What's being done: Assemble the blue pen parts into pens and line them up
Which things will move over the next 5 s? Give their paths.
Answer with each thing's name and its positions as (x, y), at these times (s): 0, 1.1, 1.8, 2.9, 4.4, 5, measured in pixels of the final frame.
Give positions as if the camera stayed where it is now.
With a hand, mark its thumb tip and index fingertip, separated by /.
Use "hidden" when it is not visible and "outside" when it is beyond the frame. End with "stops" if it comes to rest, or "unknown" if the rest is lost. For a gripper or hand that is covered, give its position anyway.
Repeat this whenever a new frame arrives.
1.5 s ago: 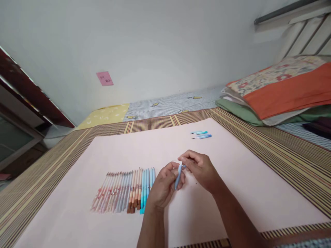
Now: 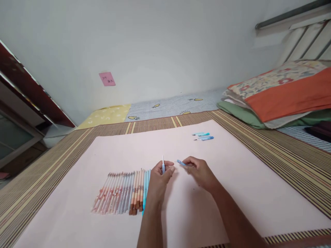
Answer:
light blue pen barrel with white refill: (163, 167) (160, 166) (169, 171) (158, 166) (176, 169) (165, 165)
blue pen upper half with dark blue topper: (183, 164) (168, 171) (176, 171) (178, 161) (185, 153) (184, 156)
left hand: (175, 166)/(173, 165) (170, 164)/(170, 165) (183, 170)/(180, 174) (169, 162)/(167, 161) (179, 167)/(184, 170) (170, 165)/(173, 166)
right hand: (185, 167)/(182, 167) (182, 159)/(181, 160) (183, 166)/(181, 169) (178, 160)/(177, 162) (180, 158)/(179, 157) (182, 154)/(183, 154)

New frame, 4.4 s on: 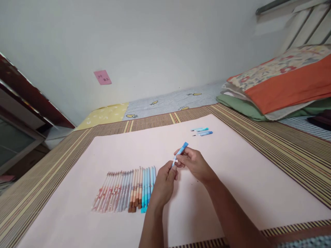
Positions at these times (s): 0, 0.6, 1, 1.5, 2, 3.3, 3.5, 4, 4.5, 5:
light blue pen barrel with white refill: (173, 166) (163, 163) (161, 165) (154, 166) (148, 164) (164, 168) (164, 170) (162, 166) (161, 164) (159, 165)
blue pen upper half with dark blue topper: (182, 149) (182, 153) (181, 152) (169, 161) (157, 163) (169, 181) (168, 182) (169, 177) (170, 175) (171, 170)
left hand: (176, 165)/(182, 167) (167, 163)/(170, 163) (168, 163)/(169, 161) (164, 161)/(163, 159) (158, 160)/(156, 157) (175, 168)/(171, 170) (174, 171)/(169, 171) (172, 165)/(169, 169) (172, 163)/(170, 165) (171, 161)/(167, 158)
right hand: (176, 155)/(176, 155) (180, 151)/(180, 151) (181, 153)/(180, 150) (164, 161)/(163, 166) (169, 188)/(166, 191) (182, 154)/(182, 154) (180, 156)/(180, 157) (173, 163)/(175, 163) (174, 162)/(174, 162) (171, 162)/(169, 159)

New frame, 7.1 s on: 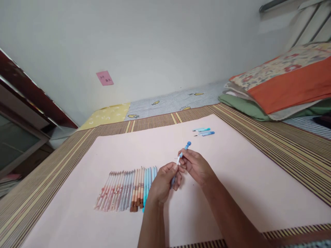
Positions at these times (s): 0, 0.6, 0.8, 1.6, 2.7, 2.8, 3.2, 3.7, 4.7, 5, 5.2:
light blue pen barrel with white refill: (175, 174) (173, 176) (175, 176) (174, 178) (174, 174) (174, 174) (177, 164) (174, 168) (171, 165) stops
left hand: (178, 163)/(183, 172) (178, 162)/(183, 171) (178, 162)/(183, 171) (178, 163)/(182, 171) (177, 163)/(180, 169) (178, 162)/(180, 169) (180, 162)/(180, 169) (172, 158)/(179, 163) (181, 163)/(180, 164) (179, 163)/(179, 167) (178, 160)/(177, 164)
right hand: (181, 149)/(179, 155) (174, 157)/(177, 162) (177, 153)/(178, 160) (176, 154)/(178, 159) (186, 145)/(184, 154) (185, 145)/(182, 154) (189, 148)/(185, 151) (191, 145)/(186, 148) (187, 144)/(181, 150) (185, 143)/(177, 151) (186, 143)/(180, 150)

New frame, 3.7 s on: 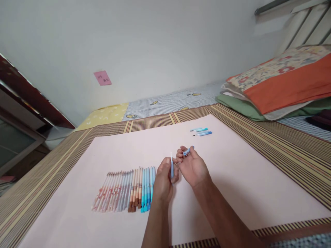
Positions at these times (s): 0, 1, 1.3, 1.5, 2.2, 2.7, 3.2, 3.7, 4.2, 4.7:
light blue pen barrel with white refill: (172, 168) (169, 165) (169, 165) (169, 164) (161, 164) (160, 164) (160, 164) (159, 165) (164, 159) (170, 173)
blue pen upper half with dark blue topper: (188, 151) (184, 152) (182, 152) (184, 151) (173, 154) (176, 156) (176, 155) (175, 155) (178, 154) (178, 155)
left hand: (170, 158)/(177, 163) (179, 163)/(178, 164) (177, 163)/(176, 167) (176, 160)/(175, 164) (170, 159)/(169, 160) (169, 159)/(167, 160) (169, 159)/(167, 160) (167, 159)/(168, 161) (166, 157)/(171, 158) (173, 163)/(176, 170)
right hand: (189, 145)/(183, 148) (185, 144)/(179, 150) (183, 143)/(175, 151) (184, 143)/(178, 150) (168, 155)/(165, 161) (173, 150)/(170, 160) (174, 152)/(171, 156) (171, 153)/(169, 156) (176, 150)/(175, 155) (174, 153)/(173, 157)

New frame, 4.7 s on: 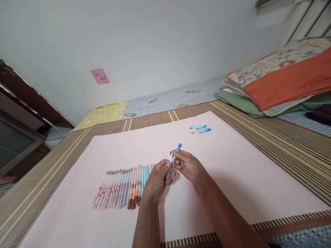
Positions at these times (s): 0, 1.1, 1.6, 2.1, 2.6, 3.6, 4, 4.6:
light blue pen barrel with white refill: (169, 171) (169, 170) (150, 158) (162, 164) (165, 164) (155, 160) (163, 164) (171, 163)
blue pen upper half with dark blue topper: (177, 152) (179, 152) (184, 150) (182, 151) (183, 150) (171, 155) (178, 150) (183, 145)
left hand: (172, 160)/(175, 167) (172, 160)/(171, 164) (155, 157)/(153, 160) (163, 167)/(165, 169) (167, 164)/(166, 166) (167, 157)/(163, 164) (164, 156)/(171, 160) (173, 160)/(178, 165)
right hand: (172, 151)/(171, 154) (176, 149)/(177, 151) (180, 147)/(183, 149) (179, 146)/(181, 150) (180, 145)/(182, 149) (170, 151)/(167, 155) (176, 146)/(175, 150) (181, 142)/(178, 148)

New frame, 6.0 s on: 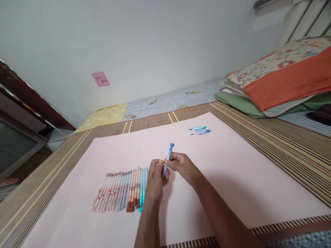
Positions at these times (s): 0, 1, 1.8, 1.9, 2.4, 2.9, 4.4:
light blue pen barrel with white refill: (165, 169) (169, 172) (172, 167) (171, 166) (167, 164) (160, 203) outside
blue pen upper half with dark blue topper: (170, 152) (171, 151) (176, 149) (174, 148) (184, 148) (193, 194) outside
left hand: (164, 160)/(165, 165) (170, 161)/(170, 161) (173, 162)/(168, 156) (173, 161)/(167, 155) (172, 165)/(169, 164) (170, 204)/(163, 199) outside
right hand: (164, 161)/(168, 165) (169, 157)/(167, 161) (169, 158)/(175, 163) (169, 157)/(177, 163) (178, 151)/(178, 155) (211, 203)/(210, 203) unknown

